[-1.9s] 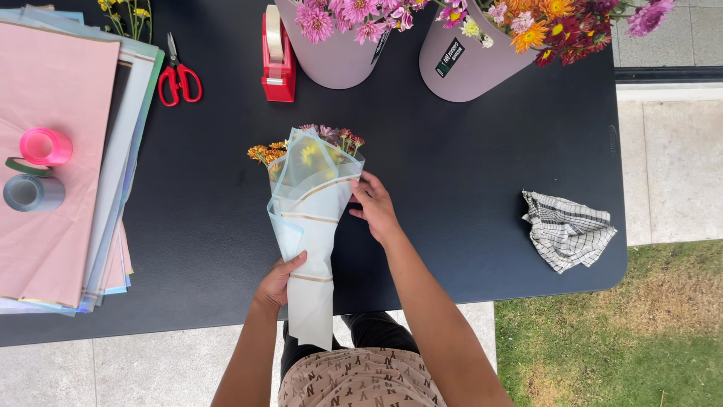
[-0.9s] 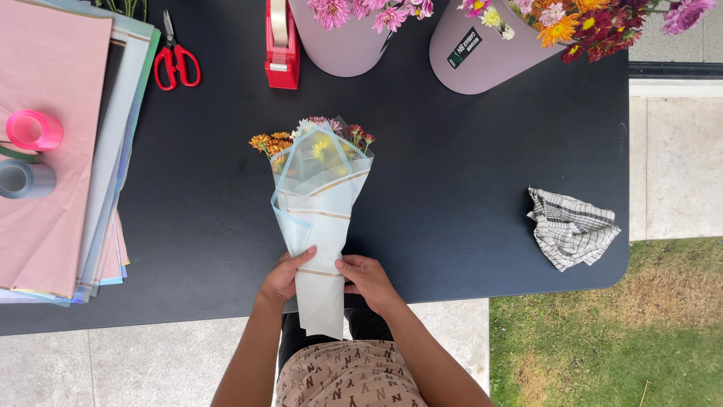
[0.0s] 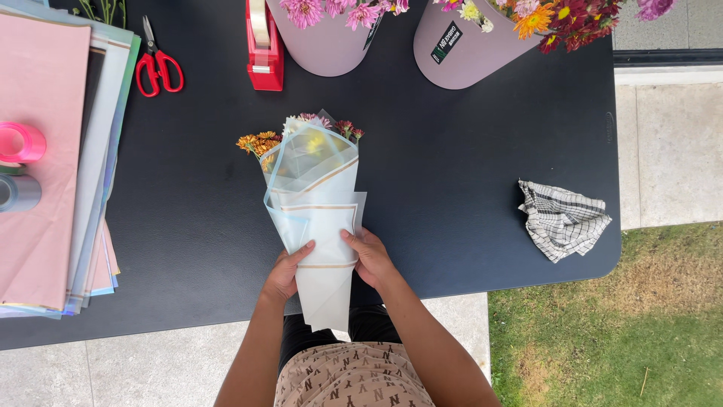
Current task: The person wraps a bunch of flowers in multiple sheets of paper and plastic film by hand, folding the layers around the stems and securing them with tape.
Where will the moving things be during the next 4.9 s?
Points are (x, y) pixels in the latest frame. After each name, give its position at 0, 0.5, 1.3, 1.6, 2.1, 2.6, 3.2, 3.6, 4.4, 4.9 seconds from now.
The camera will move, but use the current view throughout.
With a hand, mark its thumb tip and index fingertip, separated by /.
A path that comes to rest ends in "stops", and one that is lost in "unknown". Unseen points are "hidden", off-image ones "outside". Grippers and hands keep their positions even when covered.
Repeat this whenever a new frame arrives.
left hand: (319, 239)/(317, 234) (318, 240)/(316, 235) (314, 236)/(318, 234) (315, 236)/(320, 234) (318, 234)/(324, 232) (324, 232)/(326, 232) (273, 226)/(323, 223) (289, 223)/(297, 229) (326, 256)/(310, 247) (303, 269)/(287, 256)
right hand: (338, 229)/(343, 224) (369, 224)/(362, 235) (346, 227)/(334, 230) (342, 226)/(333, 228) (340, 226)/(350, 219) (338, 238)/(339, 243) (322, 243)/(326, 247) (315, 249)/(325, 247) (322, 245)/(329, 243) (311, 253)/(328, 247)

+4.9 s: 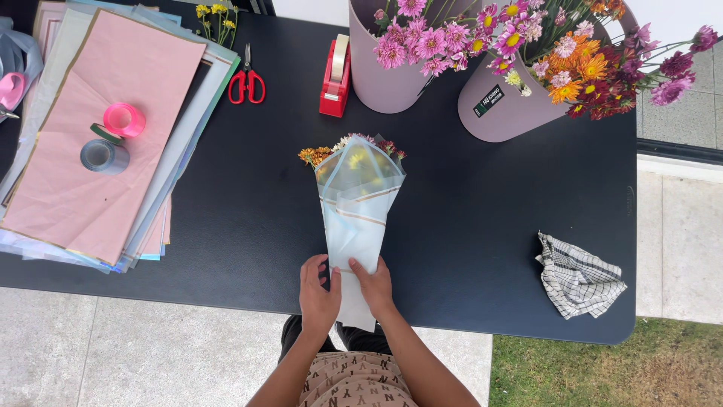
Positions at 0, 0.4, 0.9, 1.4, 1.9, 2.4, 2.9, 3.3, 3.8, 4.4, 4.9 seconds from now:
flower bouquet wrapped in pale blue film: (356, 220) (356, 220) (351, 207) (343, 203) (332, 206) (322, 211) stops
left hand: (336, 269)/(324, 255) (373, 255)/(338, 245) (379, 251)/(353, 237) (346, 241)/(355, 237) (338, 238)/(314, 229) (324, 245)/(319, 242) (332, 241)/(325, 241) (332, 240)/(327, 242) (334, 241)/(329, 243) stops
right hand: (346, 256)/(359, 256) (352, 263)/(364, 258) (343, 283)/(362, 250) (334, 273)/(354, 240) (321, 276)/(339, 243) (315, 283)/(325, 248) (318, 289)/(325, 257) (333, 290)/(347, 276) (337, 276)/(346, 274) (341, 287)/(351, 287) (355, 305)/(364, 302)

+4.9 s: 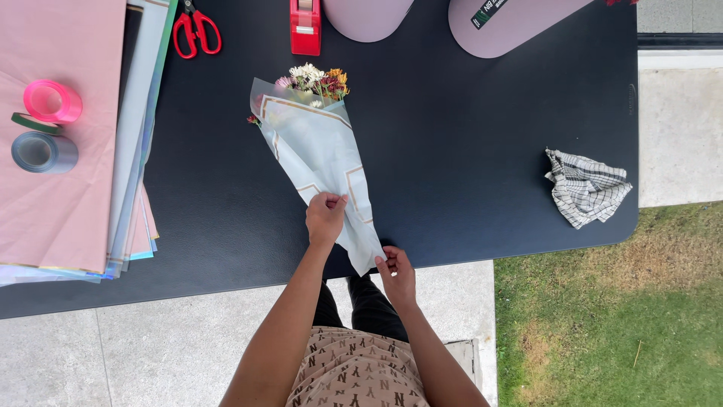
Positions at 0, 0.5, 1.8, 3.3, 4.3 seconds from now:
right hand: (377, 258)/(384, 254) (363, 256)/(372, 251) (364, 254)/(373, 246) (394, 252)/(393, 270) (355, 225)/(360, 220)

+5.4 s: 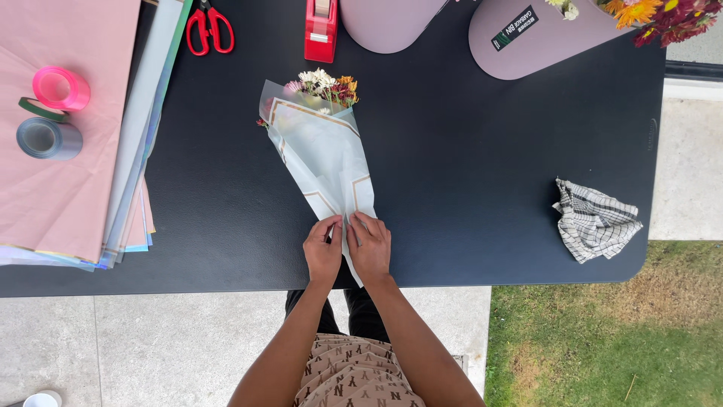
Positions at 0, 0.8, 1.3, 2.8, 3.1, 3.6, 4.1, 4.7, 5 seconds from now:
strip of clear tape: hidden hidden hidden (314, 20) outside (308, 18) (308, 24) (308, 54) (309, 46)
left hand: (338, 223)/(341, 217) (334, 227)/(333, 204) (342, 228)/(355, 208) (334, 218)/(344, 197) (334, 220)/(345, 198) (333, 217)/(344, 197) (333, 215)/(344, 196) (332, 217)/(340, 208) (331, 214)/(337, 209)
right hand: (348, 225)/(349, 216) (347, 221)/(351, 224) (353, 218)/(352, 215) (310, 21)/(314, 27) outside/(307, 3) (305, 12)/(321, 14) (305, 18)/(322, 22) (307, 59)/(314, 56) (311, 45)/(306, 59)

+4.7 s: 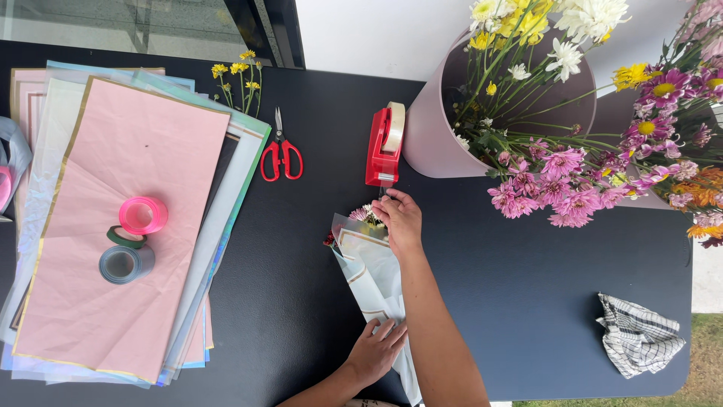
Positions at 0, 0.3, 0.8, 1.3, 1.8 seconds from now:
flower bouquet wrapped in pale blue film: (382, 292) (379, 291) (375, 294) (395, 288) (396, 285)
strip of clear tape: (383, 191) (385, 187) (376, 193) (434, 298) (431, 333)
left hand: (398, 341)/(405, 332) (397, 339)/(402, 333) (396, 342)/(398, 342) (412, 331)/(421, 322) (412, 330)/(419, 322)
right hand: (383, 198)/(387, 192) (388, 187)/(381, 196) (373, 189)/(371, 193) (439, 296)/(434, 293) (434, 349)/(430, 348)

